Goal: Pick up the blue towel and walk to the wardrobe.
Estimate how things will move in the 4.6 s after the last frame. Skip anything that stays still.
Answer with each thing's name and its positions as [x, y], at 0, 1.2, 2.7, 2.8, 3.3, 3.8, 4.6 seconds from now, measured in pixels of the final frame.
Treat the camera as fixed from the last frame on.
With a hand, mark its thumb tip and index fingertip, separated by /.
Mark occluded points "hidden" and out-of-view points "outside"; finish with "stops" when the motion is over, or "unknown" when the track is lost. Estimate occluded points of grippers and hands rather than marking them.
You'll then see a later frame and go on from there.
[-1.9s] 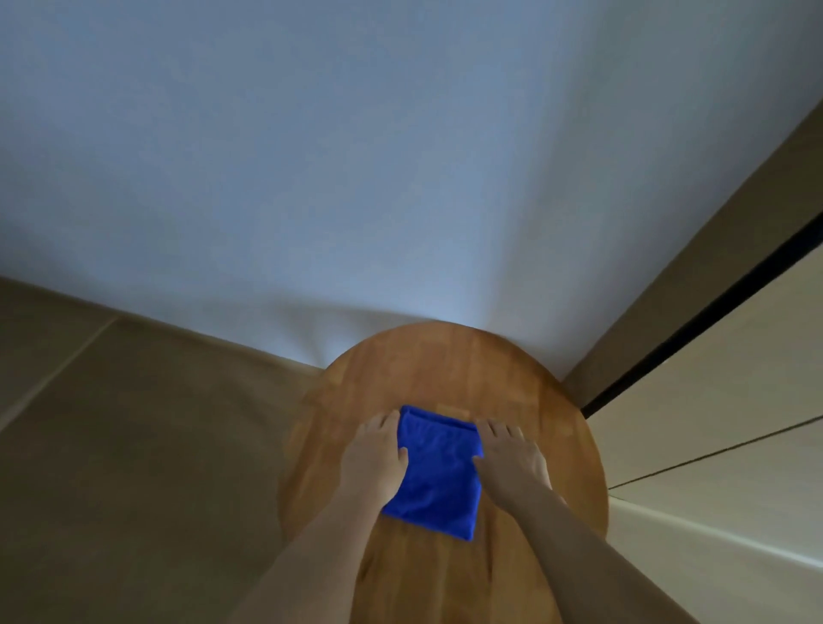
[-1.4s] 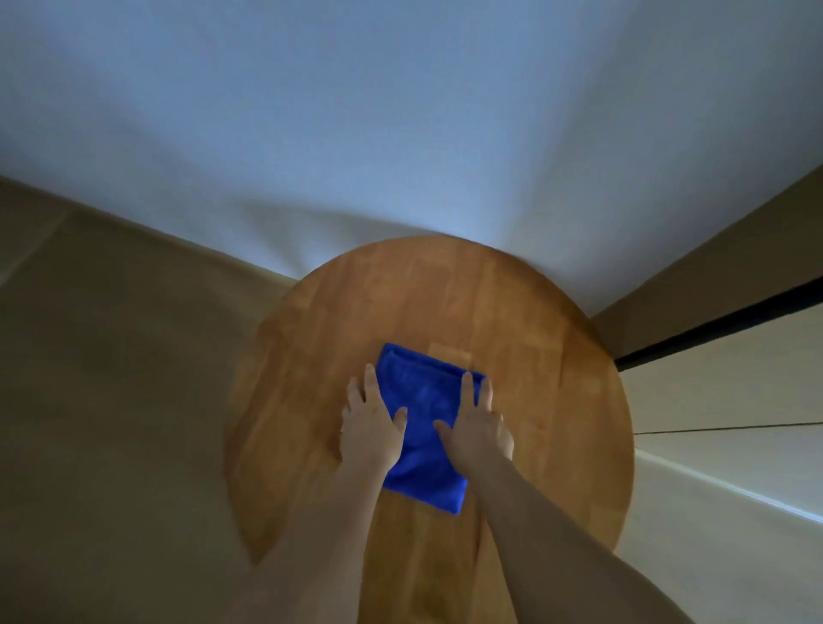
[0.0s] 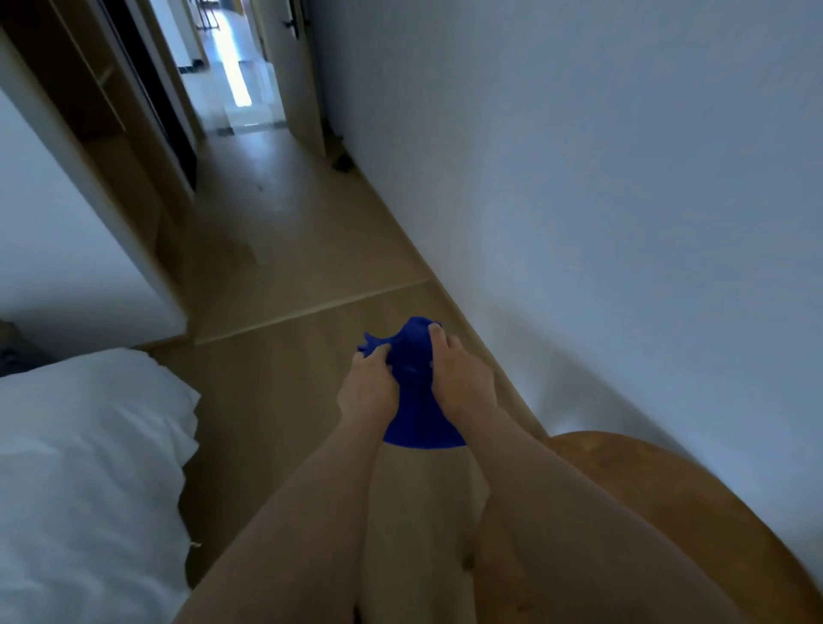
blue towel: [413, 386] [296, 194] [235, 104] [231, 98] [196, 85] [150, 75] [99, 66]
left hand: [382, 361]/[391, 349] [270, 179]/[275, 178] [213, 88]/[216, 91] [210, 81]/[211, 84] [175, 68]/[175, 71] [141, 63]/[123, 57] [96, 54]/[73, 48]
right hand: [439, 362]/[438, 322] [307, 176]/[303, 165] [239, 86]/[235, 83] [235, 79]/[230, 77] [196, 65]/[189, 60] [150, 61]/[144, 50] [92, 44]/[87, 43]

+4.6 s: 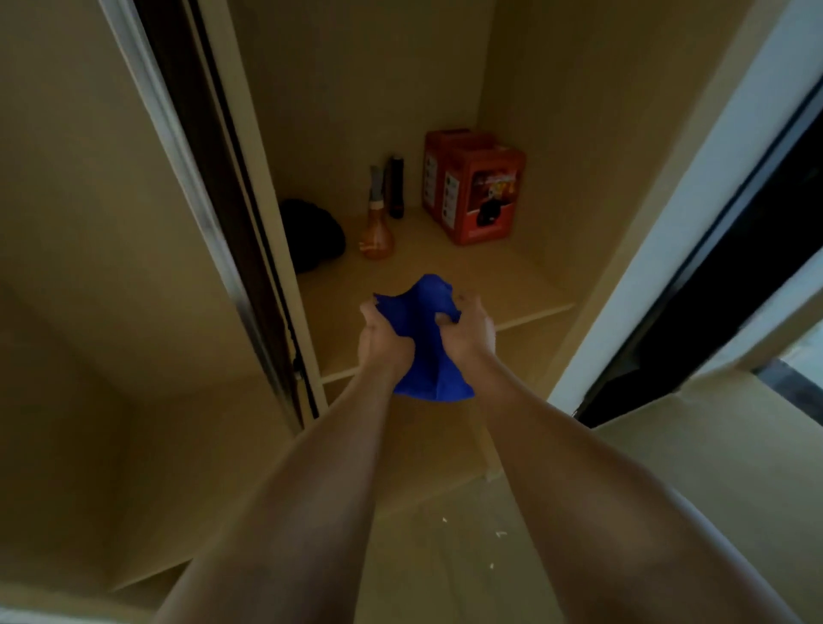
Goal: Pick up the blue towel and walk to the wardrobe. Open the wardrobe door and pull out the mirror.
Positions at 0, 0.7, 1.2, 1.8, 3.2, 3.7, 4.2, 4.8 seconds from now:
blue towel: [426, 338] [388, 295] [398, 293] [398, 293] [398, 293] [398, 293] hidden hidden
full-length framed mirror: [206, 193] [206, 193] [206, 193] [193, 189] [187, 223] [232, 249] [228, 186] [208, 177]
left hand: [392, 343]/[374, 300] [376, 310]/[365, 280] [378, 340]/[366, 317] [270, 374]/[244, 361] [301, 436]/[326, 451] [322, 501]/[348, 461] [182, 477]/[181, 450] [80, 409]/outside
right hand: [440, 311]/[456, 294] [404, 300]/[410, 273] [374, 313]/[373, 304] [245, 346]/[259, 307] [307, 388]/[317, 382] [407, 416]/[404, 404] [461, 348]/[455, 325] [443, 302]/[449, 303]

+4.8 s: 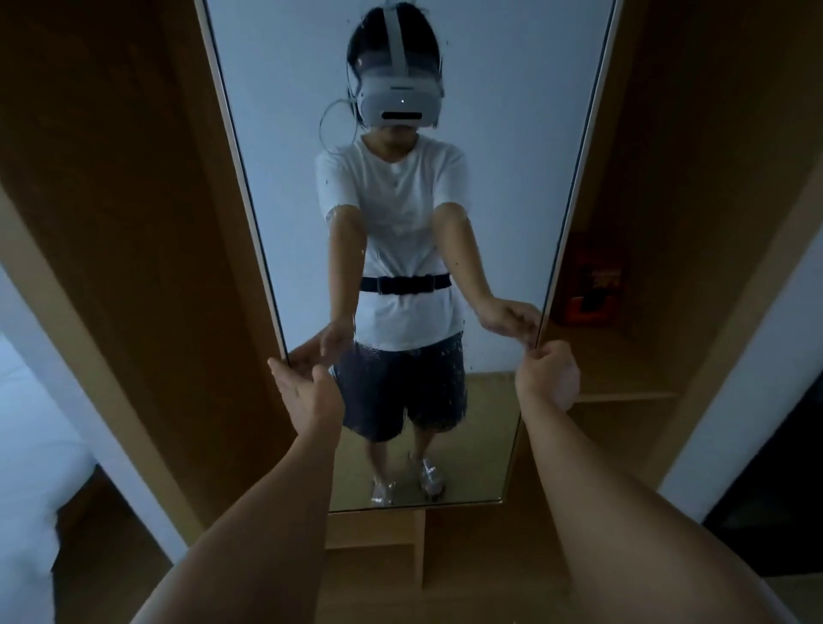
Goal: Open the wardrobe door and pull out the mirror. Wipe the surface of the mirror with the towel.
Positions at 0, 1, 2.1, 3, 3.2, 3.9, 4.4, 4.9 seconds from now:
blue towel: hidden hidden [521, 366] [543, 399] [555, 429] [462, 427] [428, 408] [447, 341]
full-length framed mirror: [411, 251] [403, 236] [408, 229] stops
left hand: [310, 366]/[269, 356] [328, 369]/[290, 325] [479, 397]/[485, 397] [482, 411]/[489, 408] [481, 415]/[487, 414] [425, 376]/[458, 422] [422, 392]/[431, 395] [429, 306]/[432, 320]
right hand: [534, 350]/[539, 352] [488, 340]/[523, 311] [524, 369]/[539, 361] [561, 413]/[572, 415] [581, 419]/[586, 420] [472, 445]/[459, 414] [410, 369]/[406, 404] [432, 309]/[427, 310]

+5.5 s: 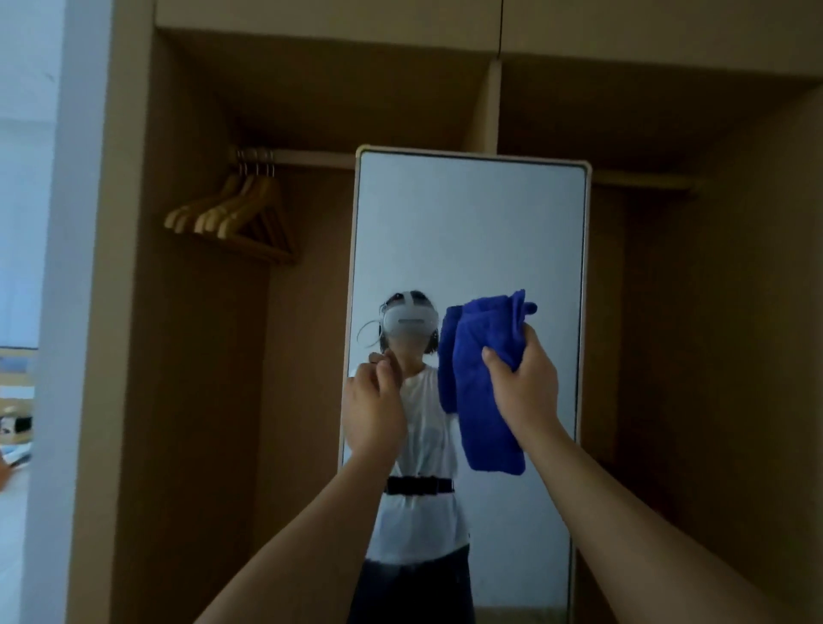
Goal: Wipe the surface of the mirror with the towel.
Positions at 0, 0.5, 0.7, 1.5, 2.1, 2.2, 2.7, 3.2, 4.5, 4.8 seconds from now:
blue towel: [490, 381] [481, 264] [486, 238] [465, 198] [393, 185] [393, 216] [397, 221] [456, 209] [552, 211] [573, 230]
full-length framed mirror: [463, 399] [464, 352] [465, 345] [463, 327] [465, 325] [465, 329] [462, 336] [463, 331] [459, 326] [461, 334]
left hand: [377, 359]/[390, 368] [325, 317]/[354, 338] [339, 310]/[365, 337] [344, 313]/[355, 350] [344, 313]/[349, 349] [343, 314]/[351, 348] [345, 313]/[359, 349] [343, 312]/[354, 351] [331, 314]/[348, 354] [504, 246]/[515, 238]
right hand: [486, 342]/[498, 325] [472, 232]/[504, 201] [479, 208]/[511, 173] [445, 175]/[461, 141] [365, 187]/[358, 147] [363, 220]/[359, 189] [372, 217]/[362, 180] [426, 212]/[432, 167] [523, 194]/[543, 157] [543, 212]/[572, 176]

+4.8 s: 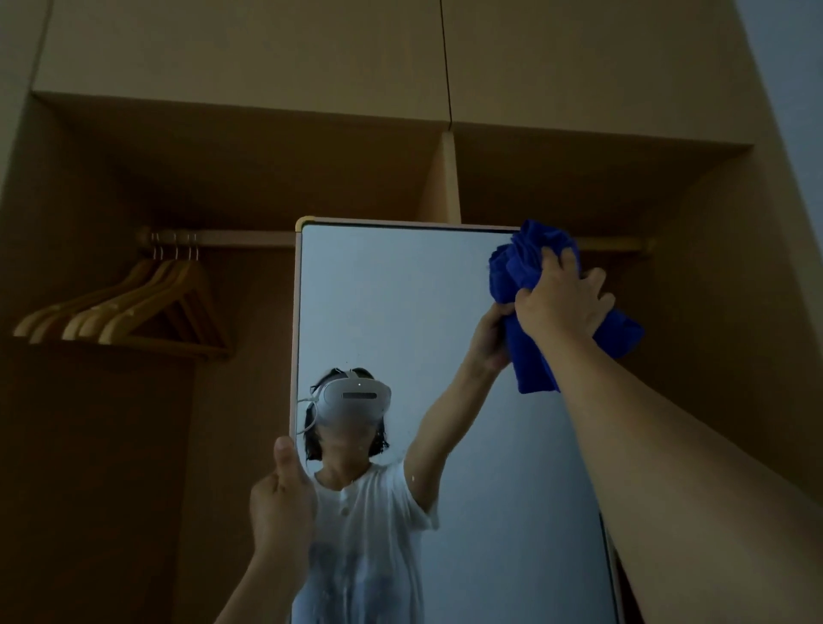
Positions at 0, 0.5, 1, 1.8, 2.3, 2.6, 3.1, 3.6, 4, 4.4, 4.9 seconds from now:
blue towel: [563, 302] [549, 387] [432, 342] [388, 395] [375, 497] [382, 497] [414, 479] [480, 375] [493, 487] [544, 372] [581, 499]
full-length framed mirror: [442, 435] [440, 449] [448, 475] [454, 495] [455, 496] [454, 501] [449, 497] [448, 486] [448, 494] [444, 484] [441, 498]
left hand: [484, 325]/[496, 315] [285, 434]/[306, 491] [286, 432]/[303, 487] [285, 451]/[317, 472] [294, 489]/[322, 486] [285, 469]/[323, 488] [279, 453]/[309, 498] [282, 453]/[306, 504] stops
right hand: [526, 284]/[551, 243] [511, 381]/[537, 335] [403, 353]/[400, 299] [360, 413]/[343, 362] [343, 529]/[322, 479] [356, 524]/[333, 475] [379, 493]/[368, 454] [451, 392]/[442, 339] [464, 503]/[460, 442] [517, 373]/[528, 323] [549, 489]/[576, 440]

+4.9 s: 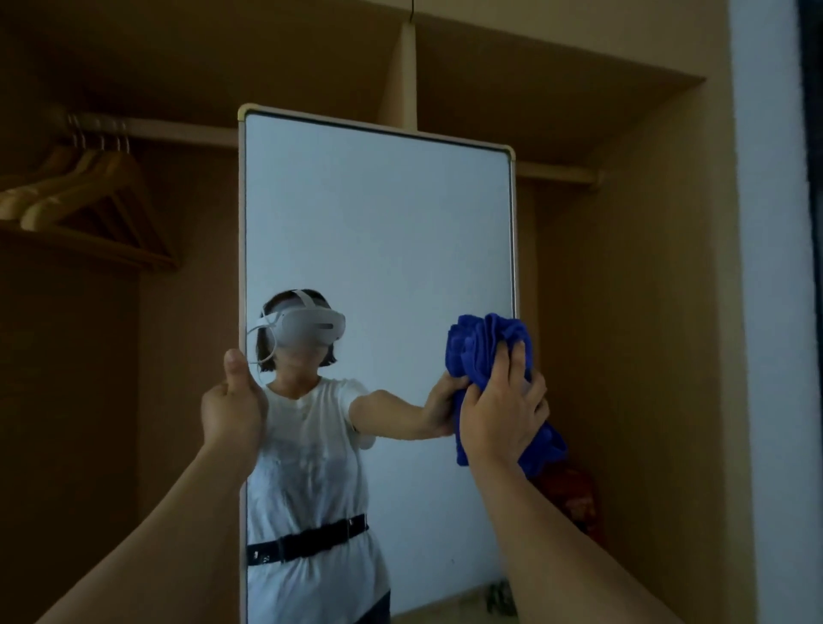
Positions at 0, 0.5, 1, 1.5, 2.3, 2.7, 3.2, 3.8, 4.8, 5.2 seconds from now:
blue towel: [502, 389] [472, 351] [427, 394] [367, 456] [327, 500] [328, 573] [332, 523] [386, 451] [433, 505] [493, 446]
full-length framed mirror: [382, 386] [383, 395] [389, 409] [392, 423] [396, 419] [395, 425] [396, 420] [392, 421] [387, 429] [388, 442]
left hand: [233, 347]/[253, 391] [233, 347]/[252, 389] [232, 377]/[256, 422] [230, 435]/[261, 472] [225, 498]/[255, 500] [231, 486]/[253, 506] [228, 476]/[260, 504] [231, 475]/[258, 504] [233, 497]/[254, 519] [240, 518]/[262, 540]
right hand: [476, 382]/[504, 343] [445, 359]/[465, 312] [403, 410]/[403, 357] [353, 493]/[325, 440] [303, 534]/[271, 496] outside/[264, 598] [307, 575]/[269, 534] [382, 470]/[347, 445] [425, 560]/[424, 495] [486, 446]/[503, 404]

